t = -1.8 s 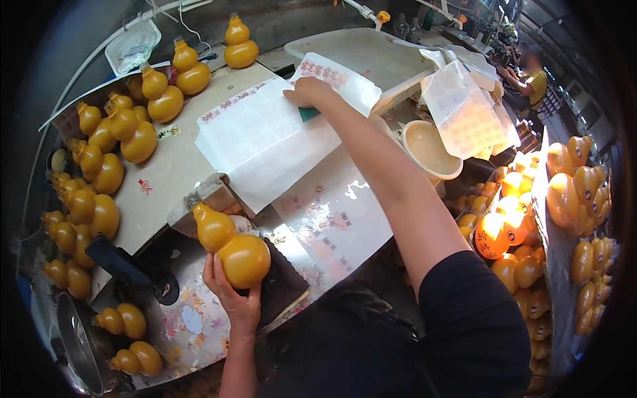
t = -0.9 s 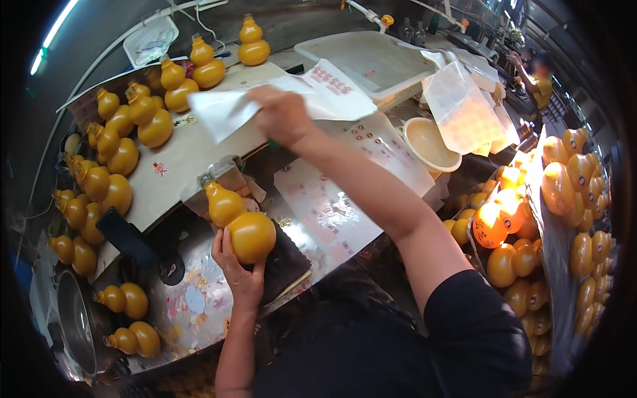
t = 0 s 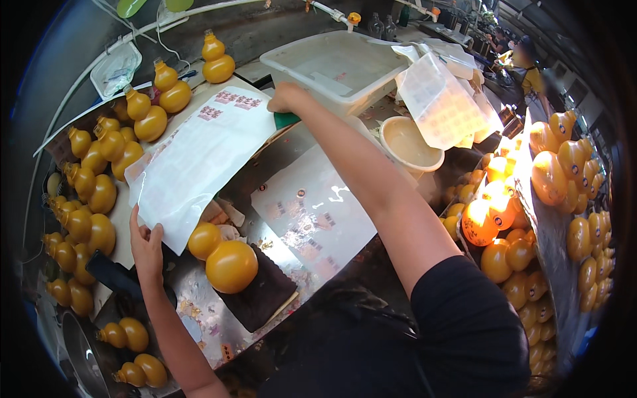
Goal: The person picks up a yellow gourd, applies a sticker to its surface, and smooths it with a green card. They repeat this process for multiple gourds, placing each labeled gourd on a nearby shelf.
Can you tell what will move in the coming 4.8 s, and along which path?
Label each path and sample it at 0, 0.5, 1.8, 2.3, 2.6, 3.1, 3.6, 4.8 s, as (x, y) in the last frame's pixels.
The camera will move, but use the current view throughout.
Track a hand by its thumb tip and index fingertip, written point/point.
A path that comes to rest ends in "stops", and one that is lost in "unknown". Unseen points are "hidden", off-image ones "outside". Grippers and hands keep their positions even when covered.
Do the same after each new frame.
green scraper card: (286, 119) (295, 138) (327, 68) (302, 116) (304, 106) (308, 106) (317, 220) (292, 277)
white sheet with red character decals: (199, 159) (207, 150) stops
clear decal with Chinese characters: hidden hidden (262, 102) (262, 102) (268, 97) (267, 92) (251, 218) (215, 282)
left hand: (155, 230)/(140, 208) (150, 214)/(146, 197) unknown
right hand: (276, 105)/(282, 99) (281, 105)/(278, 103) (299, 61)/(296, 69) (265, 108)/(290, 98) (272, 101)/(280, 105) (279, 85)/(282, 85) (272, 200)/(269, 196) (238, 261)/(230, 253)

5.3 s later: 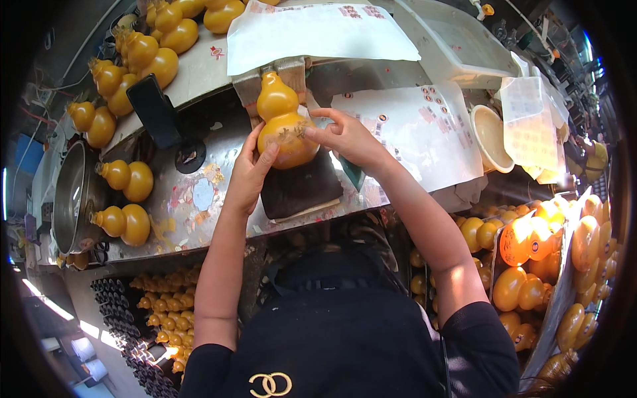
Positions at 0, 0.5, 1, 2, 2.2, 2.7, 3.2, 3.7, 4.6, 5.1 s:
green scraper card: (351, 169) (347, 174) (346, 177) (346, 180) (345, 181) (336, 164) (324, 169) (336, 161) (328, 171) (332, 174)
right hand: (306, 134)/(312, 120) (303, 140)/(307, 128) (302, 139)/(306, 135) (301, 141)/(310, 140) (302, 141)/(310, 140) (345, 145)/(337, 144) (323, 159)/(332, 151) (299, 128)/(302, 127) (307, 120)/(302, 124) (309, 118)/(307, 122)

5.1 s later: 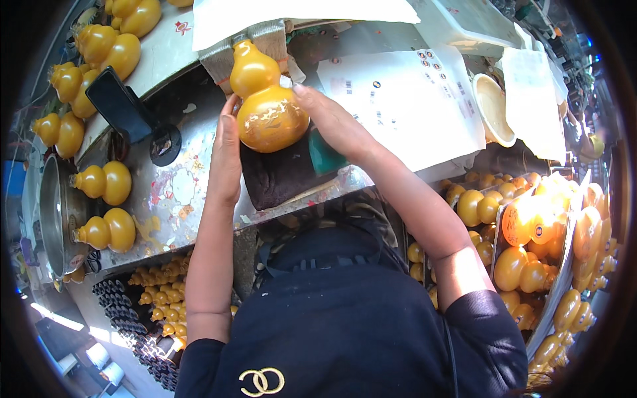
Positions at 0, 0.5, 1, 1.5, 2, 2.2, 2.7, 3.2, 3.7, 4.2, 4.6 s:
green scraper card: (324, 152) (316, 156) (331, 158) (328, 159) (323, 155) (324, 158) (312, 124) (316, 121) (314, 110) (287, 107) (287, 68)
left hand: (224, 113)/(236, 97) (235, 110)/(249, 100) (265, 138)/(242, 100) (247, 119)/(243, 97) (231, 103)/(249, 93) (232, 107)/(252, 98) (236, 101)/(225, 84) (286, 107)/(230, 78) (274, 96)/(231, 74) (243, 99)/(241, 84) (243, 93)/(240, 80)
right hand: (294, 90)/(292, 93) (288, 91)/(287, 97) (290, 121)/(287, 92) (293, 102)/(286, 92) (290, 94)/(287, 93) (295, 92)/(286, 96) (310, 112)/(316, 87) (311, 108)/(326, 89) (309, 99)/(323, 78) (285, 110)/(282, 86) (281, 72)/(280, 53)

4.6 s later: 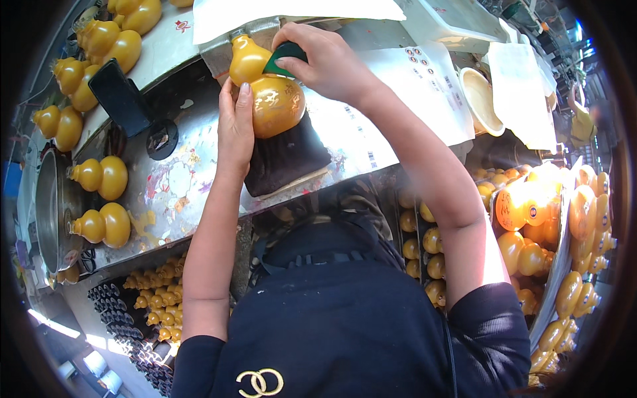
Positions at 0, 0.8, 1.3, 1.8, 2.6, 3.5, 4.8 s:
green scraper card: (285, 61) (314, 120) (318, 114) (313, 116) (310, 87) (321, 143) (319, 109)
left hand: (243, 85)/(239, 75) (275, 117)/(225, 74) (268, 121)/(225, 78) (272, 122)/(229, 77) (232, 98)/(231, 83) (265, 121)/(229, 80) (244, 68)/(253, 68)
right hand: (279, 64)/(278, 47) (304, 120)/(322, 103) (311, 107)/(329, 93) (308, 111)/(329, 95) (305, 77)/(307, 71) (285, 120)/(289, 91) (312, 118)/(313, 96)

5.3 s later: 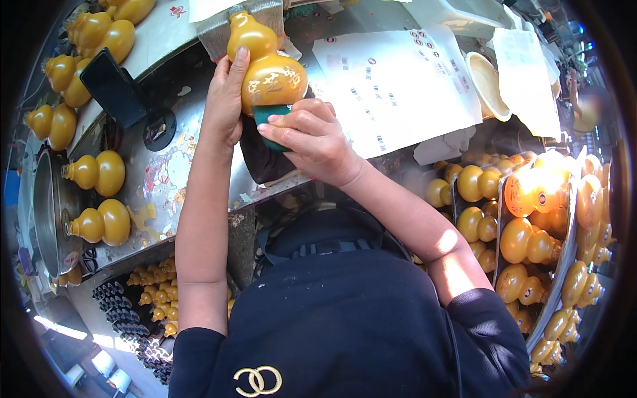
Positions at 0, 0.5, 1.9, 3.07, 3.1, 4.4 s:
green scraper card: (272, 124) (270, 114) (318, 92) (305, 74) (305, 74) (291, 100)
left hand: (243, 49)/(252, 51) (248, 50)/(251, 52) (236, 59)/(246, 56) (241, 72)/(238, 64) (240, 72)/(238, 64) (234, 71)/(244, 61)
right hand: (285, 139)/(268, 131) (279, 127)/(266, 120) (314, 88)/(331, 78) (299, 65)/(303, 58) (300, 64)/(304, 58) (309, 119)/(288, 107)

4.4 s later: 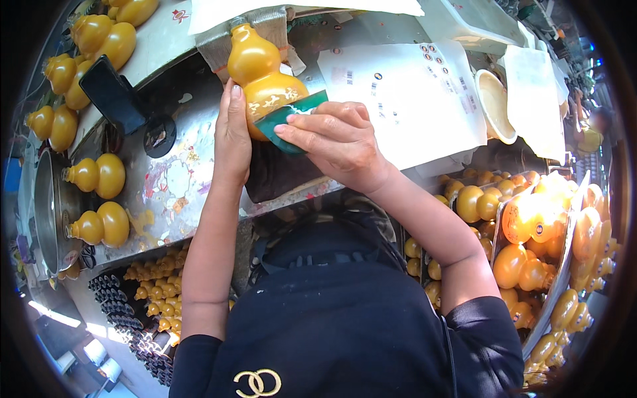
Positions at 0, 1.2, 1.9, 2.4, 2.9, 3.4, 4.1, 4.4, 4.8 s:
green scraper card: (289, 122) (294, 132) (315, 76) (385, 147) (396, 129) (432, 183) (444, 183) (403, 121) (303, 91)
small round sticker: (378, 76) (378, 76) (378, 76) (378, 76) (384, 76) (420, 147) (433, 144) (364, 69) (249, 55)
left hand: (232, 88)/(244, 74) (236, 83)/(248, 71) (228, 81)/(246, 72) (199, 111)/(209, 89) (193, 127)/(202, 105) (192, 122)/(199, 101) (212, 72)/(219, 65) (233, 62)/(245, 56) (239, 58)/(244, 55)
right hand: (307, 142)/(285, 131) (307, 153)/(295, 153) (317, 66)/(319, 64) (381, 103)/(372, 117) (402, 100)/(386, 82) (438, 154)/(432, 159) (441, 146)/(441, 151) (374, 73)/(379, 77) (259, 53)/(273, 55)

